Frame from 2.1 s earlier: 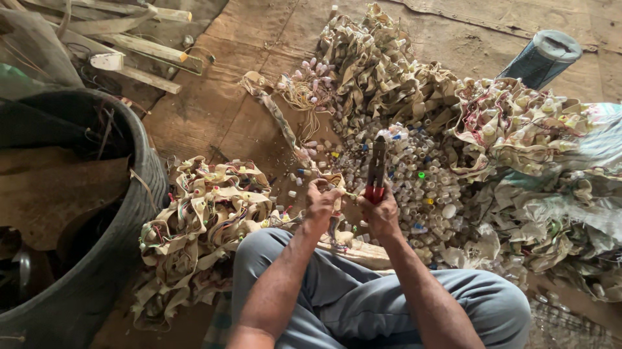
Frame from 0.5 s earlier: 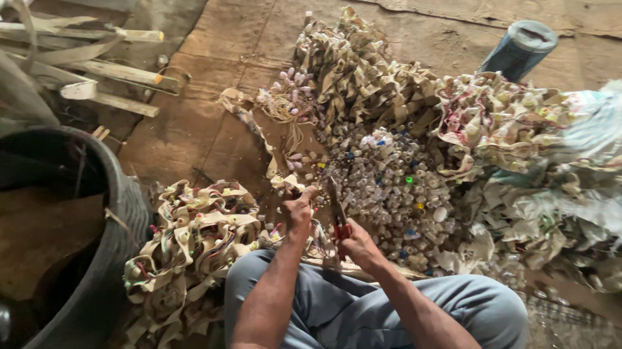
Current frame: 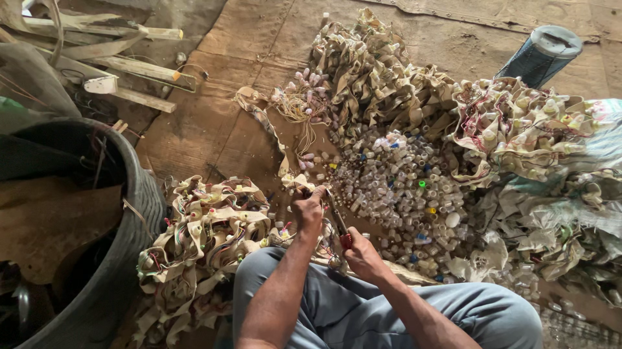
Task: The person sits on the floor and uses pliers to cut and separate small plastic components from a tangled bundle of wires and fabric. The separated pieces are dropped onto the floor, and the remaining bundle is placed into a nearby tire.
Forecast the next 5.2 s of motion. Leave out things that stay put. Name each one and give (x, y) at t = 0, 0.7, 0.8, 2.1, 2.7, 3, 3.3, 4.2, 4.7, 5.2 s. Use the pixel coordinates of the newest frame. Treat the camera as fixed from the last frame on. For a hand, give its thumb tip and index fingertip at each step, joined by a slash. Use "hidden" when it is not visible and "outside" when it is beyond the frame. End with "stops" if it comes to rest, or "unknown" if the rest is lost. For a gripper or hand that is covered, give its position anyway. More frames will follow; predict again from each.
red-handled pliers: (340, 225) (345, 224) (345, 223) (358, 200) (351, 201) (364, 201) (370, 205) (358, 224) (358, 221) (350, 221)
beige fabric strip with wires and small bulbs: (299, 182) (306, 179) (307, 178) (333, 209) (334, 197) (344, 200) (339, 197) (329, 189) (320, 182) (314, 181)
left hand: (322, 187)/(319, 207) (322, 190)/(308, 191) (324, 190)/(311, 191) (345, 227)/(342, 233) (335, 205)/(337, 202) (343, 211)/(349, 208) (347, 212)/(345, 203) (334, 200)/(333, 190) (322, 191)/(323, 179) (319, 188)/(314, 176)
right hand: (347, 250)/(344, 242) (352, 240)/(353, 237) (349, 242)/(354, 234) (349, 216)/(353, 213) (342, 222)/(351, 202) (349, 213)/(356, 208) (353, 212)/(364, 207) (360, 212)/(357, 212) (362, 222)/(357, 222) (357, 236)/(359, 218)

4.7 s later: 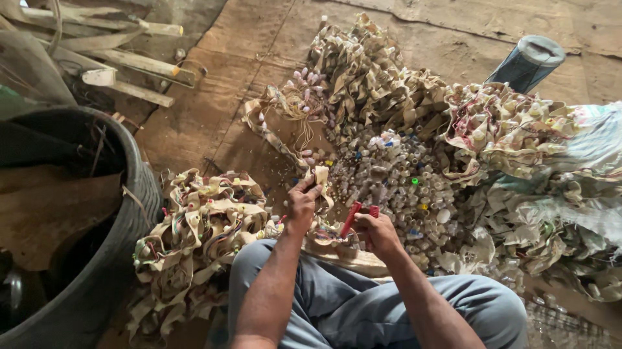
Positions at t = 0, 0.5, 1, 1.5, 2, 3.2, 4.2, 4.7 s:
red-handled pliers: (356, 215) (348, 216) (347, 213) (350, 212) (349, 216) (342, 216) (345, 211) (353, 208)
left hand: (321, 185)/(322, 174) (319, 182)/(314, 170) (322, 185)/(320, 175) (318, 187)/(319, 178) (318, 186)/(319, 179) (314, 182)/(313, 172) (312, 187)/(316, 178) (316, 181)/(313, 189)
right hand: (359, 216)/(355, 216) (354, 230)/(356, 213) (353, 230)/(357, 212) (358, 223)/(362, 209) (349, 226)/(354, 226) (346, 235)/(344, 223) (338, 226)/(340, 231) (350, 220)/(348, 224)

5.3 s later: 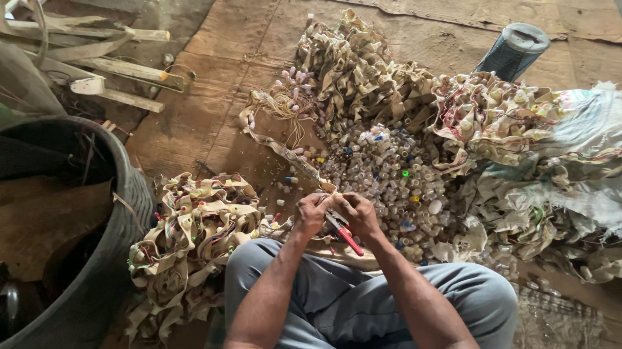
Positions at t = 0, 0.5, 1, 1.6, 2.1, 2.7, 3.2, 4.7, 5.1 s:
red-handled pliers: (342, 232) (342, 232) (342, 232) (344, 217) (343, 207) (338, 211) (336, 217) (347, 243) (347, 243)
beige fabric strip with wires and small bulbs: (329, 192) (321, 190) (314, 183) (303, 175) (298, 172) (302, 173) (304, 171) (342, 194) (332, 202)
left hand: (333, 198)/(336, 199) (331, 203)/(332, 201) (327, 196)/(325, 195) (315, 184)/(313, 181) (298, 177)/(301, 174) (302, 180)/(304, 178) (307, 181)/(308, 179) (343, 205)/(346, 201) (342, 204)/(348, 210)
right hand: (339, 199)/(337, 198) (337, 209)/(340, 215) (352, 200)/(353, 198) (347, 231)/(349, 238) (349, 229)/(352, 221) (343, 232)/(345, 223) (339, 233)/(342, 215) (349, 199)/(344, 198) (343, 215)/(337, 210)

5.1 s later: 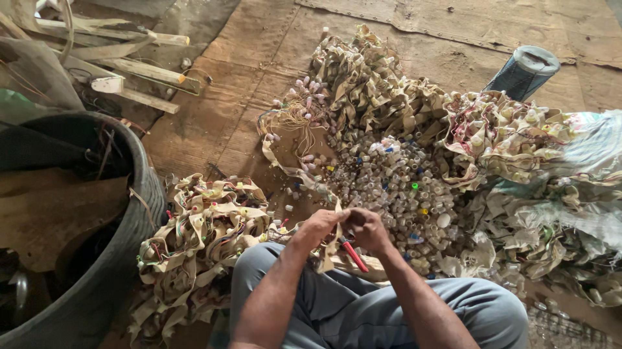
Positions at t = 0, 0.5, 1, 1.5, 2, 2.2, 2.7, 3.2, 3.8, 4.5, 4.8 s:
red-handled pliers: (350, 250) (350, 250) (345, 242) (341, 222) (336, 223) (335, 221) (338, 229) (337, 230) (338, 225) (332, 230) (334, 228)
beige fabric strip with wires and small bulbs: (336, 207) (338, 203) (323, 189) (310, 185) (302, 182) (304, 182) (310, 186) stops
left hand: (347, 210)/(352, 216) (345, 207)/(345, 213) (330, 198)/(330, 198) (317, 191)/(316, 190) (309, 188)/(307, 186) (313, 188)/(310, 189) (314, 200)/(311, 195) (311, 200)/(312, 200) (312, 200)/(313, 194) stops
right hand: (348, 220)/(341, 216) (360, 207)/(356, 210) (351, 258)/(362, 235) (342, 236)/(340, 238) (338, 243)/(344, 241) (337, 243)/(343, 240) (345, 251)/(344, 246) (347, 254)/(340, 238) (334, 241)/(341, 251) (341, 251)/(333, 249) (342, 246)/(336, 244)

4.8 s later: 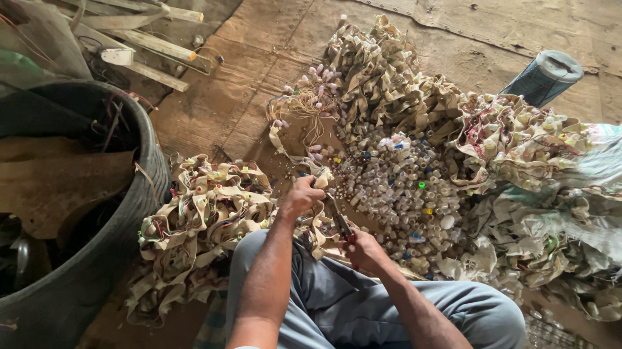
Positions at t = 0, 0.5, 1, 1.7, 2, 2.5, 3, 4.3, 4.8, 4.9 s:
red-handled pliers: (340, 222) (359, 219) (358, 210) (363, 189) (372, 184) (373, 191) (361, 202) (347, 216) stops
beige fabric strip with wires and small bulbs: (321, 178) (318, 175) (325, 178) (332, 193) (336, 189) (330, 188) (315, 181) (310, 179) stops
left hand: (323, 193)/(324, 186) (319, 185)/(322, 180) (329, 182)/(332, 194) (341, 194)/(342, 211) (344, 204)/(342, 201) (348, 203)/(341, 202) (327, 196)/(334, 189) (327, 183)/(322, 178) (324, 186)/(319, 185) (324, 185)/(318, 180)
right hand: (346, 241)/(340, 238) (351, 225)/(353, 237) (354, 219)/(350, 218) (353, 209)/(359, 195) (362, 208)/(364, 186) (361, 200)/(367, 194) (360, 214)/(361, 201) (352, 236)/(349, 227) stops

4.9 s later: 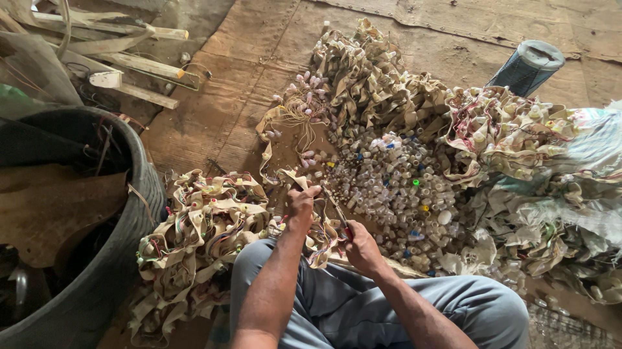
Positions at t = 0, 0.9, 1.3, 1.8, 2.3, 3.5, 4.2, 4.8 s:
red-handled pliers: (342, 217) (344, 217) (356, 214) (349, 230) (357, 239) (349, 237) (348, 214) (346, 215)
beige fabric strip with wires and small bulbs: (301, 183) (303, 184) (307, 184) (323, 189) (342, 199) (330, 195) (307, 179) (318, 181)
left hand: (318, 189)/(312, 185) (319, 190)/(314, 182) (321, 194)/(319, 186) (329, 206)/(328, 205) (349, 219)/(344, 217) (331, 194)/(334, 202) (313, 179)/(312, 180) (324, 184)/(323, 185)
right hand: (351, 242)/(341, 229) (348, 233)/(350, 223) (349, 221)/(350, 230) (344, 243)/(350, 248) (357, 204)/(353, 200) (349, 246)/(358, 250) (349, 234)/(345, 225) (345, 237)/(346, 232)

